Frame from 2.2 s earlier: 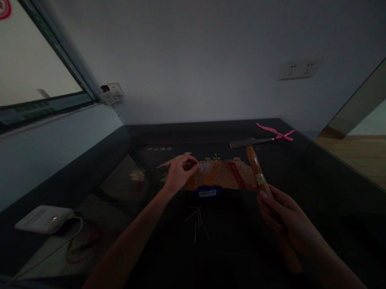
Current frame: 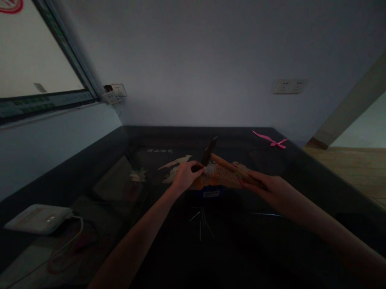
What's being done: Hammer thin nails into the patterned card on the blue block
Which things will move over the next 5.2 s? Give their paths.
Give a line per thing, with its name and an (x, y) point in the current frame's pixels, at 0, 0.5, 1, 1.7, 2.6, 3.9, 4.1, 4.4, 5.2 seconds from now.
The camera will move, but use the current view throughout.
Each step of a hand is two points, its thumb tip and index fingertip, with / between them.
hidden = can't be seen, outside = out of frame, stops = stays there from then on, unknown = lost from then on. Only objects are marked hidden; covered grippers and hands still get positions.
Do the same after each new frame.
wooden-handled hammer: (238, 172) (254, 180) (266, 183) (264, 185) (261, 185) (260, 186) (259, 186) (258, 187) (256, 187)
thin metal nail: (197, 208) (197, 208) (197, 208) hidden (205, 209) (210, 164) (211, 162) (208, 167) (209, 168)
left hand: (203, 169)/(204, 169) (204, 169)/(204, 163) (197, 161)/(200, 158) (197, 207)/(198, 207) (204, 224)/(210, 224) (208, 163)/(208, 163) (209, 162)/(210, 162) (208, 167)/(208, 167) (208, 168)/(209, 168)
right hand: (244, 183)/(237, 178) (253, 191)/(252, 193) (263, 193)/(262, 195) (260, 197)/(256, 194) (257, 197)/(254, 195) (257, 198)/(252, 196) (256, 198)/(251, 194) (255, 199)/(249, 194) (252, 196)/(249, 196)

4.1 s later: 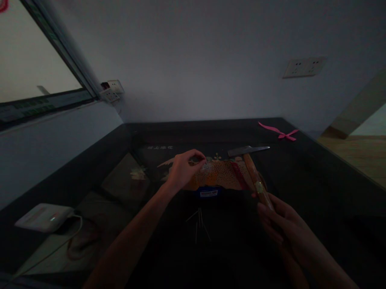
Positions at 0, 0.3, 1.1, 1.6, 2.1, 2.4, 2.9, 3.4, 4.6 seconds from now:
wooden-handled hammer: (259, 188) (258, 188) (255, 189) (246, 169) (242, 168) (247, 165) (249, 174) (270, 182) (260, 188)
left hand: (204, 161)/(204, 161) (203, 166)/(204, 166) (204, 167)/(204, 167) (203, 167)/(205, 167) (204, 167)/(205, 167) (204, 168)/(205, 168) (203, 168)/(205, 168) (199, 164)/(200, 157) (179, 214)/(181, 216)
right hand: (255, 202)/(250, 196) (254, 202)/(249, 195) (250, 200)/(249, 198) (252, 183)/(253, 187) (246, 182)/(247, 185) (251, 181)/(252, 185) (251, 187)/(253, 191) (265, 193)/(266, 198) (254, 200)/(252, 197)

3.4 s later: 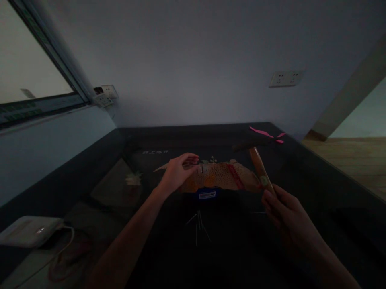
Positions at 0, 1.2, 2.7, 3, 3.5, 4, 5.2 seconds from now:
wooden-handled hammer: (264, 181) (255, 187) (253, 190) (254, 189) (254, 189) (253, 189) (248, 165)
thin metal nail: (191, 219) (191, 219) (198, 218) (204, 188) (207, 166) (206, 166) (205, 170)
left hand: (198, 167)/(199, 159) (179, 217)/(181, 220) (196, 219)/(194, 219) (201, 186)/(200, 187) (206, 165)/(206, 164) (206, 167)/(206, 167) (206, 170)/(206, 170)
right hand: (260, 191)/(262, 196) (251, 198)/(249, 196) (249, 201)/(245, 198) (251, 201)/(246, 198) (251, 201)/(244, 197) (249, 202)/(246, 201) (255, 181)/(250, 182)

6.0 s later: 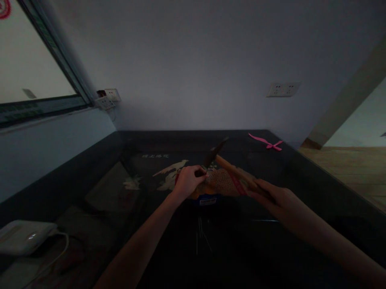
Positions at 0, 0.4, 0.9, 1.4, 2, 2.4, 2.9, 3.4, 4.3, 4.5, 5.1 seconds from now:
wooden-handled hammer: (243, 177) (241, 180) (251, 190) (263, 197) (261, 199) (260, 200) (261, 198) (260, 199) (257, 200) stops
thin metal nail: (197, 244) (197, 244) (197, 244) (197, 244) (197, 244) (197, 244) (205, 235) (215, 222) (210, 172) stops
left hand: (206, 176)/(206, 175) (206, 177)/(206, 176) (208, 176)/(207, 177) (207, 174)/(207, 175) (202, 174)/(203, 163) (195, 237)/(200, 239) (199, 245)/(192, 249) (212, 223)/(219, 224) (209, 172)/(210, 172) stops
right hand: (250, 192)/(245, 193) (251, 195)/(246, 195) (252, 206)/(249, 207) (261, 206)/(254, 205) (258, 210)/(253, 209) (258, 210)/(252, 207) (259, 209)/(251, 205) (259, 209)/(252, 208) (255, 210)/(248, 209) stops

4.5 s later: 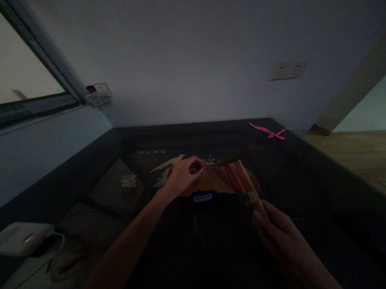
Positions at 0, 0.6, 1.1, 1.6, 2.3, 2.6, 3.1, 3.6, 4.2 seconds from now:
wooden-handled hammer: (253, 197) (251, 197) (247, 171) (239, 176) (237, 177) (241, 174) (241, 182) (261, 188) (261, 190)
left hand: (201, 169)/(203, 169) (202, 170)/(202, 170) (202, 171)/(203, 171) (202, 171)/(204, 170) (202, 172)/(203, 170) (202, 172)/(203, 171) (203, 172)/(203, 172) (198, 167)/(200, 154) (189, 216)/(195, 213)
right hand: (250, 209)/(245, 205) (247, 208)/(243, 204) (250, 187)/(248, 187) (247, 191)/(243, 192) (248, 193)/(243, 193) (248, 191)/(244, 192) (249, 195)/(245, 195) (257, 202)/(255, 201) (256, 205)/(251, 198)

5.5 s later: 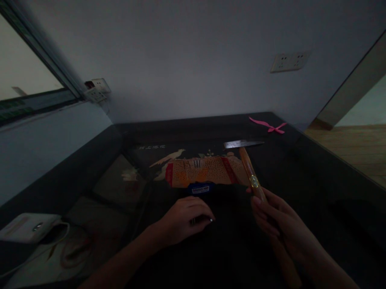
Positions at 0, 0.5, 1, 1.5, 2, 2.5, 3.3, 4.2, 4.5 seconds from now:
wooden-handled hammer: (255, 182) (254, 182) (253, 183) (254, 182) (252, 182) (252, 166) (242, 167) (266, 180) (263, 183)
thin metal nail: (211, 220) (199, 178) (202, 159) (205, 158) (204, 161) (204, 163) stops
left hand: (209, 220)/(214, 221) (197, 177)/(197, 175) (199, 157)/(199, 157) (203, 160)/(204, 159) (203, 162)/(203, 161) (204, 163)/(204, 162) (204, 163)/(205, 163) (196, 155)/(197, 147) (189, 203)/(201, 201)
right hand: (250, 196)/(245, 192) (251, 196)/(245, 192) (251, 196)/(246, 192) (251, 196)/(246, 192) (247, 196)/(244, 192) (253, 185)/(253, 183) (246, 183)/(244, 183) (260, 192)/(259, 191) (258, 197)/(254, 192)

